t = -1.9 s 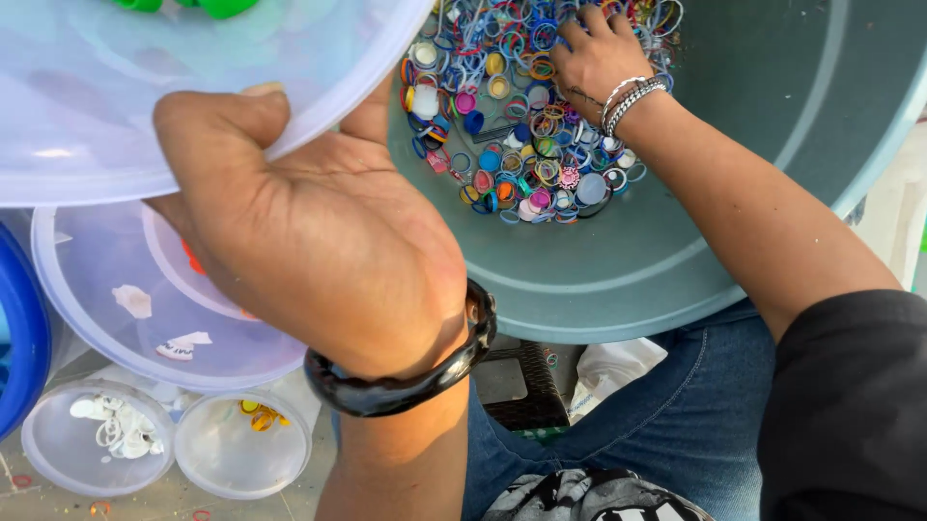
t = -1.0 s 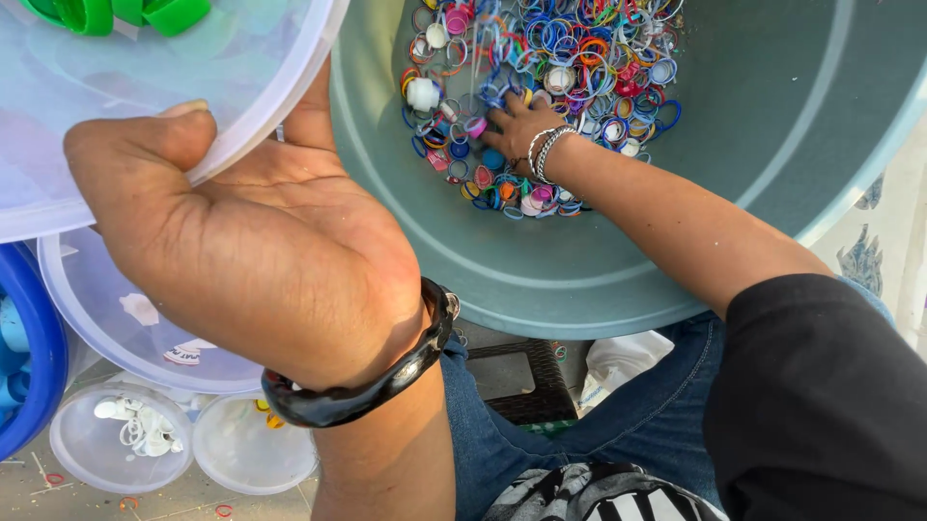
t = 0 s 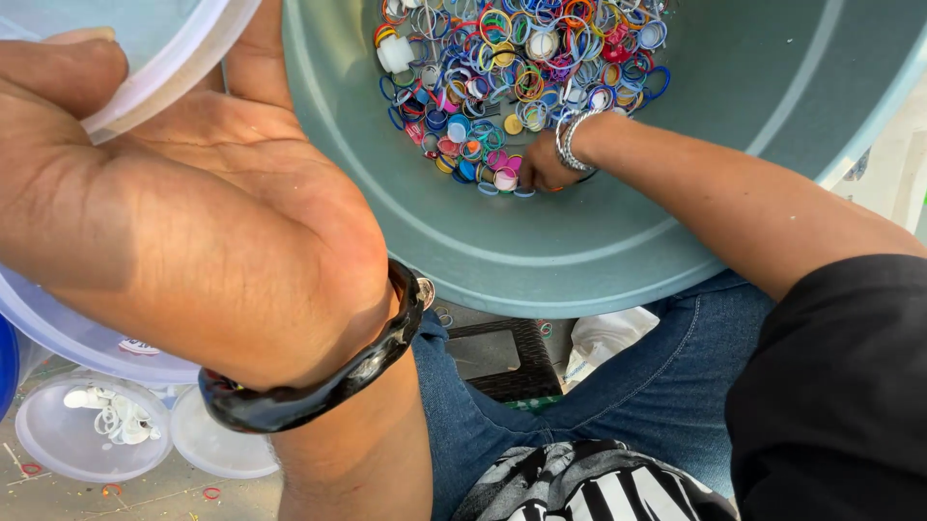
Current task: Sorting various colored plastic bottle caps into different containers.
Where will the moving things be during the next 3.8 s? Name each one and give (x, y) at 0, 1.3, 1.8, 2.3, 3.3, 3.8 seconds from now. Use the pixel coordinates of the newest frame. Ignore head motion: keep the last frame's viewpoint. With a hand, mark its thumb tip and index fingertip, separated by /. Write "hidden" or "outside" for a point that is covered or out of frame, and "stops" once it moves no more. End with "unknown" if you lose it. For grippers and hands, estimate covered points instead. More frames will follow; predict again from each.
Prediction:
translucent tub of green caps: (109, 32) (119, 22) (141, 19) (118, 13) outside outside
left hand: (74, 72)/(128, 103) (79, 86)/(122, 100) (99, 93)/(131, 40) (51, 78)/(99, 63) (52, 64)/outside (60, 59)/outside
right hand: (538, 175)/(518, 173) (604, 44)/(596, 8) unknown

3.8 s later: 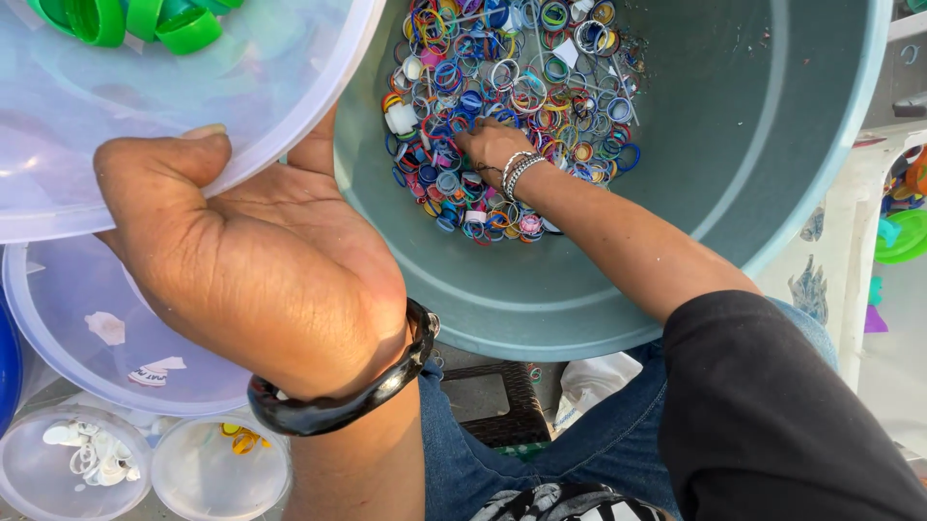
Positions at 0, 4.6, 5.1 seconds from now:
translucent tub of green caps: (167, 72) hidden (159, 111)
translucent tub of orange caps: (116, 330) (145, 322) outside
left hand: (190, 143)/(201, 94) outside outside
right hand: (480, 159)/(463, 143) (783, 228)/(804, 202) unknown

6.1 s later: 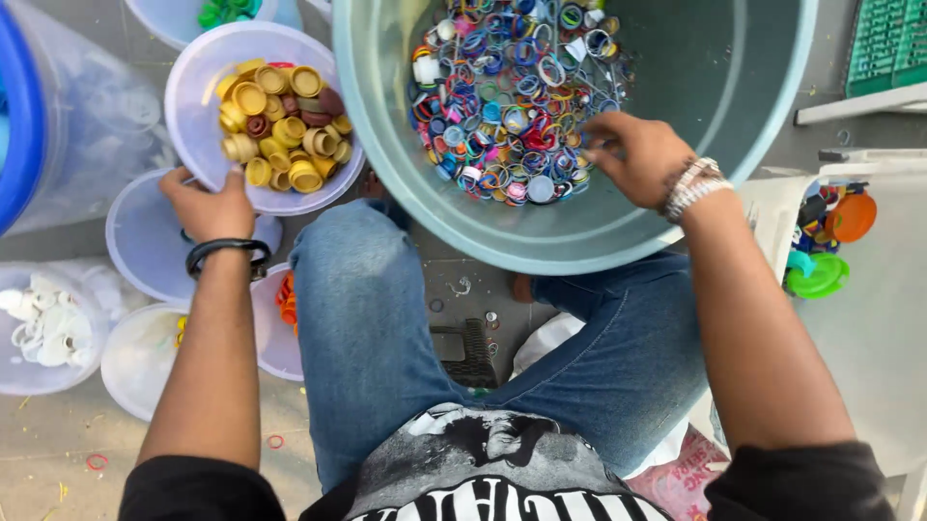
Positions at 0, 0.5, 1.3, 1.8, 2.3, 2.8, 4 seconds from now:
translucent tub of yellow and brown caps: (265, 117) (246, 73) (226, 98) (236, 105) (278, 81) stops
handful of yellow bottle caps: hidden hidden (529, 120) (545, 115) (564, 109) (584, 102) hidden
left hand: (228, 169)/(186, 168) (195, 176)/(168, 152) (116, 158)/(113, 151) (170, 152)/(163, 141) (275, 88)/(251, 57) (457, 157)/(454, 152) (472, 179)/(474, 177)
right hand: (592, 157)/(589, 133) (513, 139)/(503, 133) (521, 127)/(522, 109) (499, 122)/(503, 114) (509, 141)/(497, 129) (571, 118)/(569, 109) (572, 134)/(572, 118)

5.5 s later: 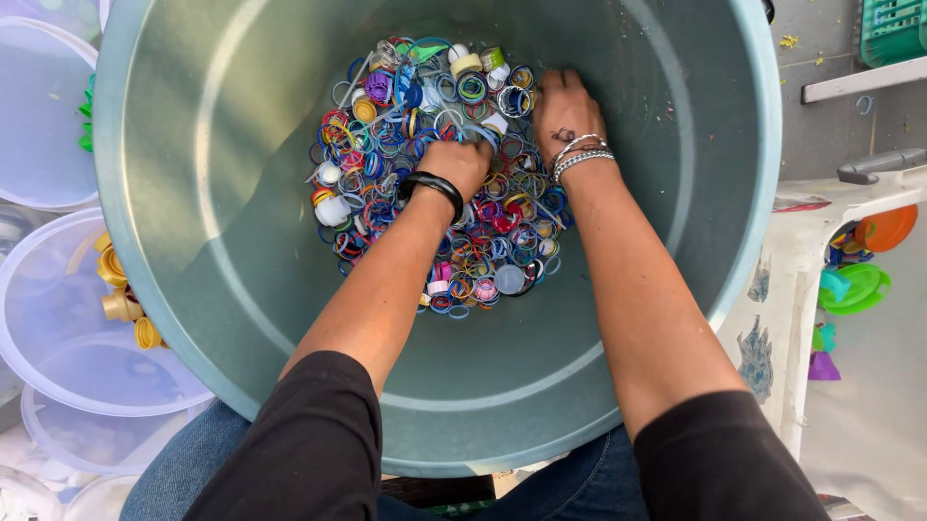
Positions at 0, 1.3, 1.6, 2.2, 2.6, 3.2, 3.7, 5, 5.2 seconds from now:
handful of yellow bottle caps: hidden hidden (549, 125) (582, 179) (475, 221) (422, 191) (495, 180) (378, 224) (373, 216)
left hand: (476, 162)/(479, 157) (463, 175)/(463, 169) (491, 174)/(464, 157) (465, 171)/(490, 173) (446, 140)/(502, 162) (423, 140)/(449, 112) (531, 228)/(504, 155) (347, 157)/(392, 191) (342, 146)/(388, 180)
right hand: (542, 112)/(540, 95) (530, 122)/(534, 113) (534, 136)/(539, 129) (553, 192)/(583, 154) (498, 246)/(478, 163) (491, 196)/(488, 162) (535, 190)/(524, 176) (541, 213)/(543, 200) (541, 199)/(548, 177)

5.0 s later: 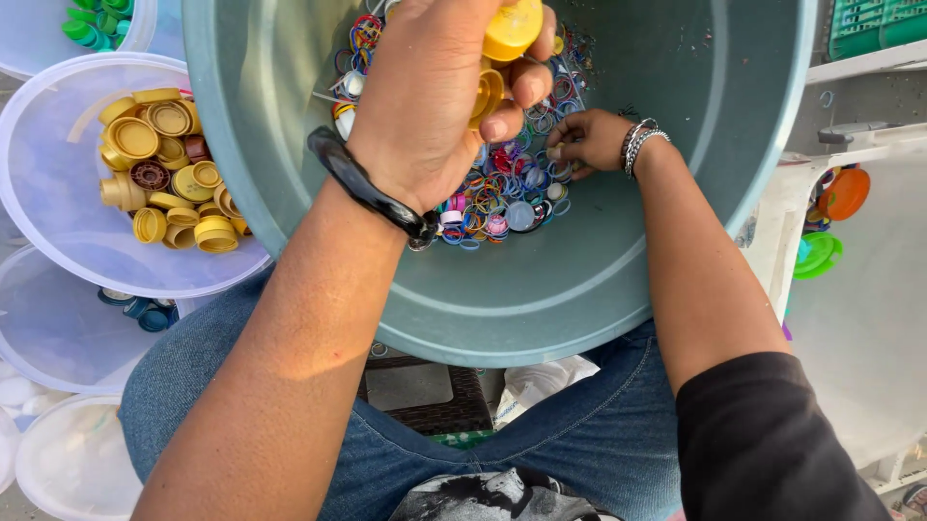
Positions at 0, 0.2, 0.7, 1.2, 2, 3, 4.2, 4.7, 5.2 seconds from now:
handful of yellow bottle caps: (500, 55) (492, 50) (488, 55) (489, 28) (485, 39) (507, 118) (452, 56) (430, 28) outside
left hand: outside/(520, 21) outside/(514, 11) outside/(519, 7) (547, 13)/(544, 28) (542, 35)/(515, 39) (521, 129)/(507, 97) outside/(471, 12) outside outside
right hand: (552, 157)/(553, 147) (556, 142)/(560, 124) (570, 126)/(568, 97) (536, 135)/(529, 124) (565, 36)/(550, 46) (544, 121)/(528, 131) (514, 157)/(498, 139) (511, 153)/(501, 139) (821, 180)/(825, 156)

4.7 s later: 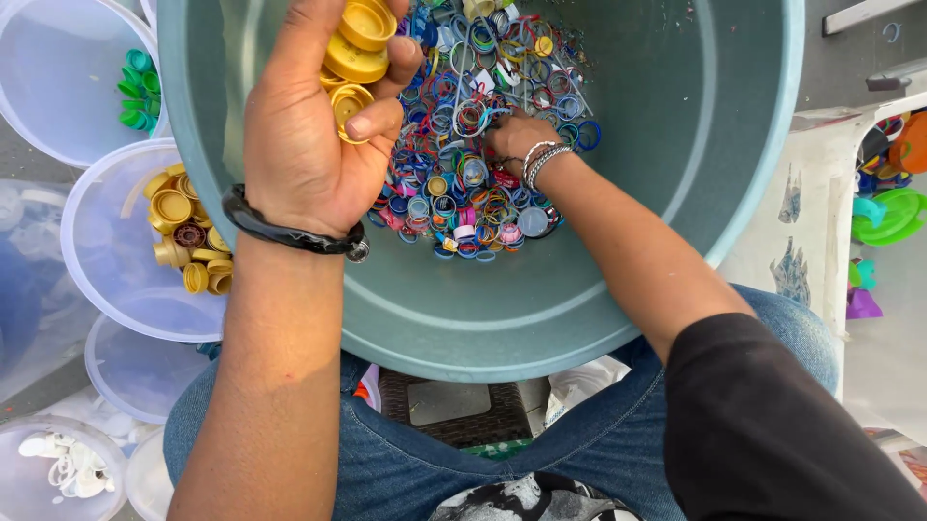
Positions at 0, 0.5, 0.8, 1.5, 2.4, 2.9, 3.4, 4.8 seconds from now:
handful of yellow bottle caps: (356, 61) (312, 31) (352, 44) (244, 60) hidden hidden hidden hidden
left hand: outside outside outside (271, 26)/(295, 33) (211, 26)/(190, 13) outside outside outside
right hand: (506, 149)/(494, 137) (827, 133)/(832, 104) (765, 84)/(780, 64) (422, 165)/(408, 157) (403, 166)/(375, 139) (347, 79)/(348, 41) (370, 118)/(365, 80) (409, 76)/(398, 57)

